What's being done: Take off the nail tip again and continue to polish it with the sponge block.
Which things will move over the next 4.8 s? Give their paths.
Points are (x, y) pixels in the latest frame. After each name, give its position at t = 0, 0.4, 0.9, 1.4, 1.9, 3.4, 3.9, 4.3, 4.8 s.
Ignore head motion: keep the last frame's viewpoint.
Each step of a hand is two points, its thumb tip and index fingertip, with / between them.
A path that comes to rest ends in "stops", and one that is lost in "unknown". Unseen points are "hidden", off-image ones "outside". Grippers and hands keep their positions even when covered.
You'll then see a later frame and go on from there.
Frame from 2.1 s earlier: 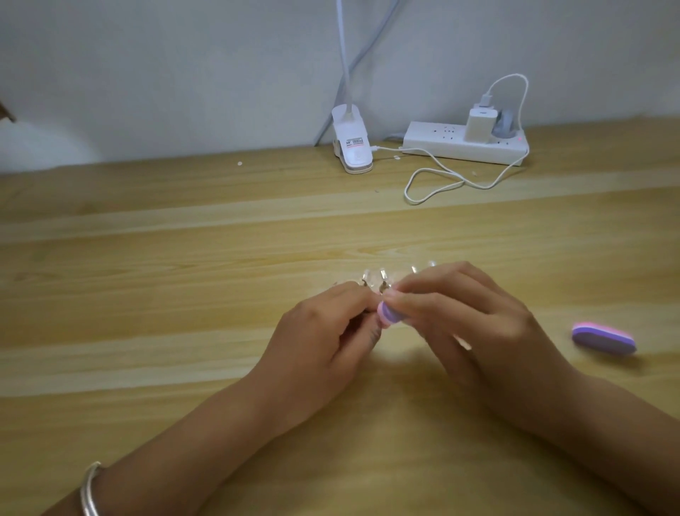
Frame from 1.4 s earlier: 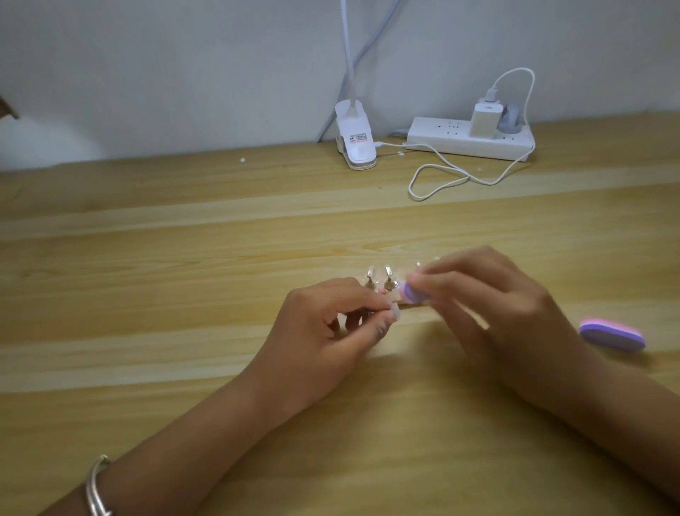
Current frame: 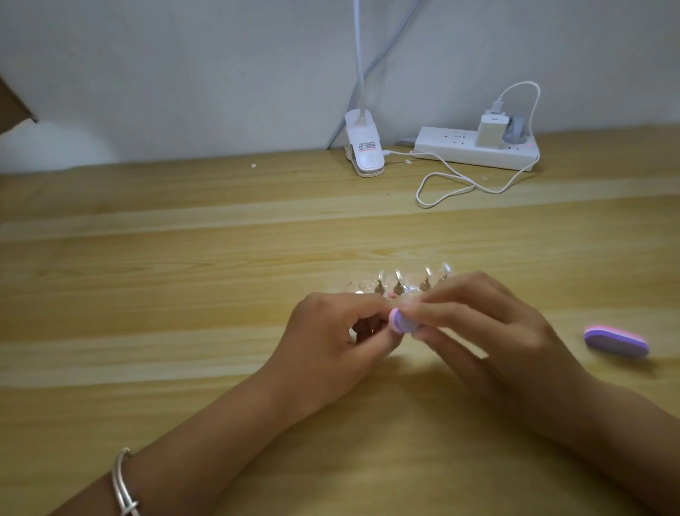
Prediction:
purple and pink sponge buffer block: (404, 320) (428, 293) (405, 322) (401, 330) (418, 306) (393, 335) (401, 319) (437, 279) (424, 293)
clear nail tip on a metal holder: (406, 316) (406, 317) hidden hidden hidden hidden hidden (358, 262) (360, 283)
left hand: (401, 321)/(401, 331) (402, 320)/(403, 329) (403, 318)/(410, 328) (399, 315)/(408, 316) (401, 317)/(417, 314) (399, 310)/(409, 324) (403, 313)/(415, 321) (359, 267)/(365, 260) (373, 287)/(372, 271)
right hand: (422, 320)/(407, 303) (436, 304)/(430, 285) (426, 317)/(406, 299) (420, 322)/(404, 309) (437, 305)/(419, 287) (416, 320)/(394, 307) (425, 307)/(404, 293) (449, 284)/(436, 263) (441, 295)/(424, 276)

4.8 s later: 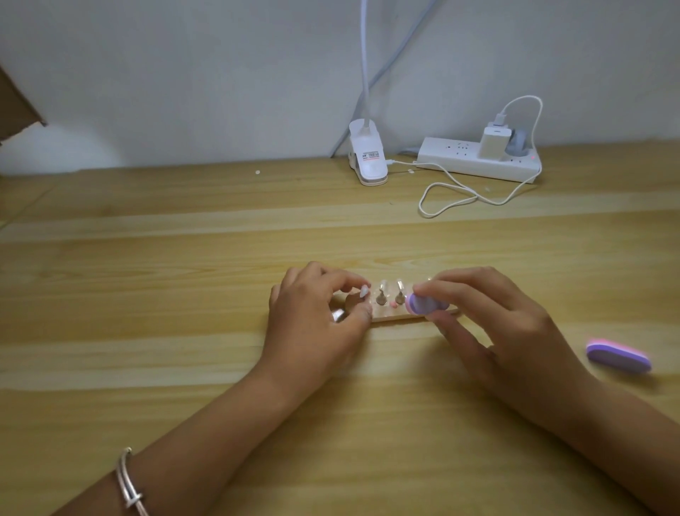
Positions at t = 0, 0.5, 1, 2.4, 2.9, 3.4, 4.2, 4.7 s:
purple and pink sponge buffer block: (426, 303) (439, 289) (442, 287) (402, 334) (404, 333) (437, 296) (427, 312) (420, 328)
clear nail tip on a metal holder: (362, 293) (354, 314) (354, 314) (354, 314) (354, 314) (354, 314) hidden hidden
clear nail tip on a metal holder: (381, 294) (381, 294) (395, 311) hidden hidden (407, 305) (414, 319) hidden
left hand: (375, 296)/(374, 280) (376, 317)/(375, 292) (394, 306)/(393, 309) (400, 311)/(404, 303) (402, 317)/(407, 304) (406, 313)/(410, 303) (417, 326)/(419, 315) (416, 320)/(415, 320)
right hand: (442, 305)/(426, 287) (447, 295)/(435, 276) (453, 294)/(442, 272) (436, 325)/(408, 310) (433, 324)/(414, 308) (455, 299)/(444, 280) (449, 309)/(437, 289) (441, 318)/(431, 295)

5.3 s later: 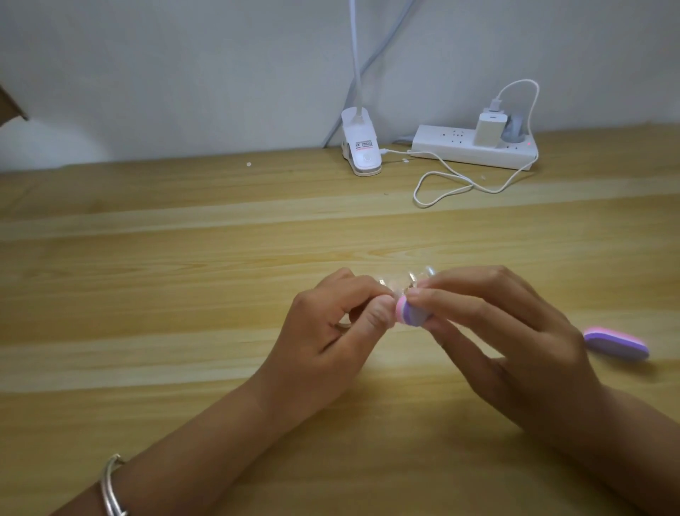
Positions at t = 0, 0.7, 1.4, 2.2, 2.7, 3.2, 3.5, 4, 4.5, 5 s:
purple and pink sponge buffer block: (412, 311) (420, 305) (414, 309) (418, 302) (420, 302) (410, 312) (420, 300) (421, 312) (425, 299) (415, 320)
left hand: (390, 293)/(402, 315) (398, 303)/(412, 328) (403, 309)/(402, 334) (401, 306)/(401, 335) (401, 304)/(392, 344) (400, 302)/(384, 345) (392, 302)/(379, 343) (397, 304)/(387, 344) (397, 307)/(409, 328) (401, 314)/(416, 332)
right hand: (430, 307)/(415, 288) (443, 299)/(424, 276) (440, 304)/(417, 284) (438, 298)/(420, 278) (440, 302)/(425, 279) (431, 309)/(414, 288) (439, 302)/(423, 280) (436, 309)/(421, 286) (443, 301)/(426, 279) (441, 309)/(419, 291)

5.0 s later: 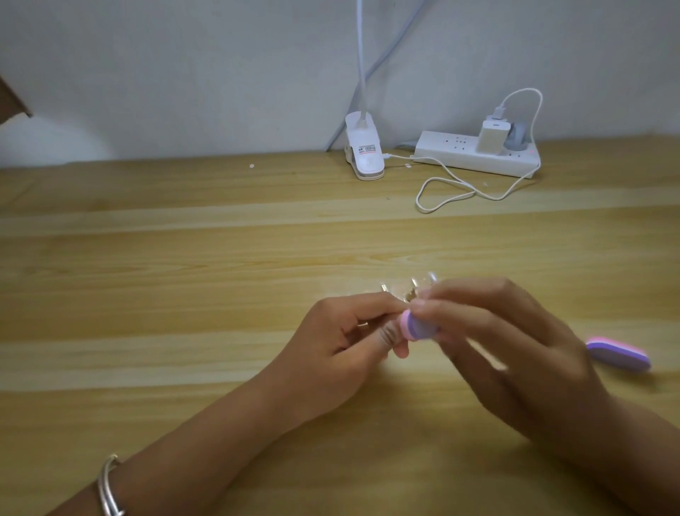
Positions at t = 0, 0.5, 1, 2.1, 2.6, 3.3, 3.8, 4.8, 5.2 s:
purple and pink sponge buffer block: (418, 326) (430, 300) (409, 349) (412, 337) (421, 331) (402, 353) (439, 289) (443, 291) (429, 320)
left hand: (404, 319)/(418, 338) (400, 318)/(417, 332) (410, 320)/(421, 348) (399, 316)/(406, 350) (399, 318)/(400, 353) (406, 323)/(421, 344) (404, 322)/(414, 338) (418, 336)/(425, 326) (413, 336)/(421, 318)
right hand: (444, 316)/(422, 297) (457, 299)/(434, 284) (439, 324)/(411, 312) (439, 324)/(413, 311) (445, 322)/(418, 308) (443, 334)/(405, 316) (460, 290)/(439, 272) (458, 291)/(442, 273) (446, 313)/(427, 290)

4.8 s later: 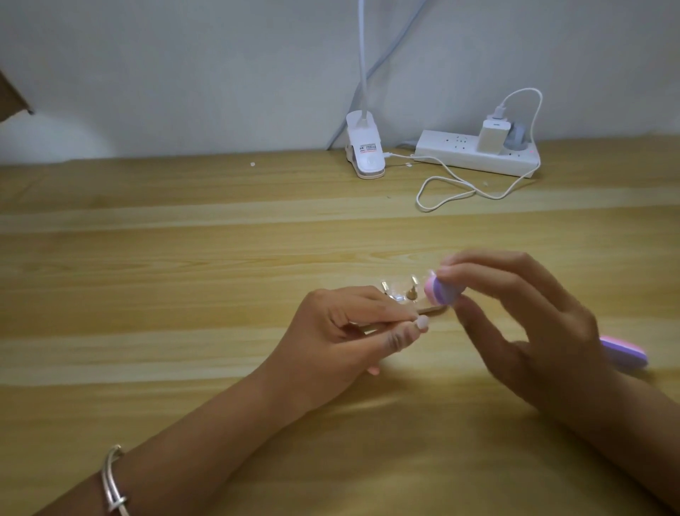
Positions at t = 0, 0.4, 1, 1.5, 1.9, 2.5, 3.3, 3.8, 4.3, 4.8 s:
purple and pink sponge buffer block: (443, 288) (429, 316) (428, 317) (431, 312) (432, 314) (433, 309) (424, 303) (432, 298) (437, 291) (447, 279)
clear nail tip on a metal holder: (422, 322) hidden hidden hidden hidden hidden (374, 292) (366, 300) (365, 314) (365, 314)
clear nail tip on a metal holder: (386, 288) (386, 288) (386, 288) (386, 288) (386, 288) (386, 288) (386, 288) (386, 288) (387, 308) (396, 312)
wooden nail tip display stand: (390, 302) hidden hidden hidden hidden hidden (387, 308) (387, 310) (388, 321) (391, 324)
left hand: (418, 333)/(425, 322) (413, 332)/(421, 314) (413, 332)/(420, 313) (410, 324)/(416, 308) (410, 324)/(416, 308) (408, 323)/(414, 307) (386, 301)/(383, 294) (390, 308)/(374, 287) (399, 317)/(395, 303) (400, 311)/(402, 299)
right hand: (458, 288)/(443, 270) (445, 309)/(428, 287) (442, 313)/(427, 294) (444, 313)/(432, 287) (443, 312)/(428, 289) (445, 310)/(431, 290) (435, 305)/(422, 289) (444, 302)/(431, 285) (448, 298)/(435, 282) (456, 294)/(451, 271)

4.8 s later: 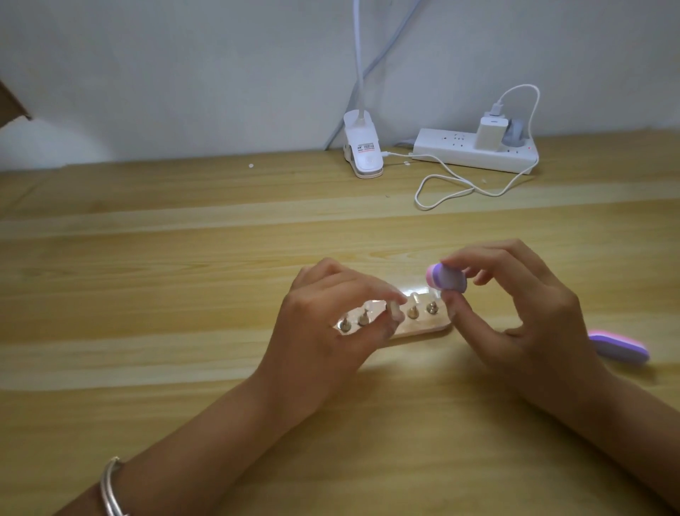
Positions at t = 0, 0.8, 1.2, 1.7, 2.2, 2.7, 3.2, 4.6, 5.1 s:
purple and pink sponge buffer block: (446, 278) (404, 328) (412, 313) (399, 330) (417, 306) (405, 320) (406, 327) (396, 334) (417, 306)
right hand: (456, 292)/(451, 269) (433, 312)/(407, 298) (444, 306)/(416, 293) (430, 316)/(402, 304) (445, 296)/(419, 284) (435, 309)/(406, 299) (435, 313)/(408, 300) (420, 323)/(402, 314) (439, 302)/(420, 291)

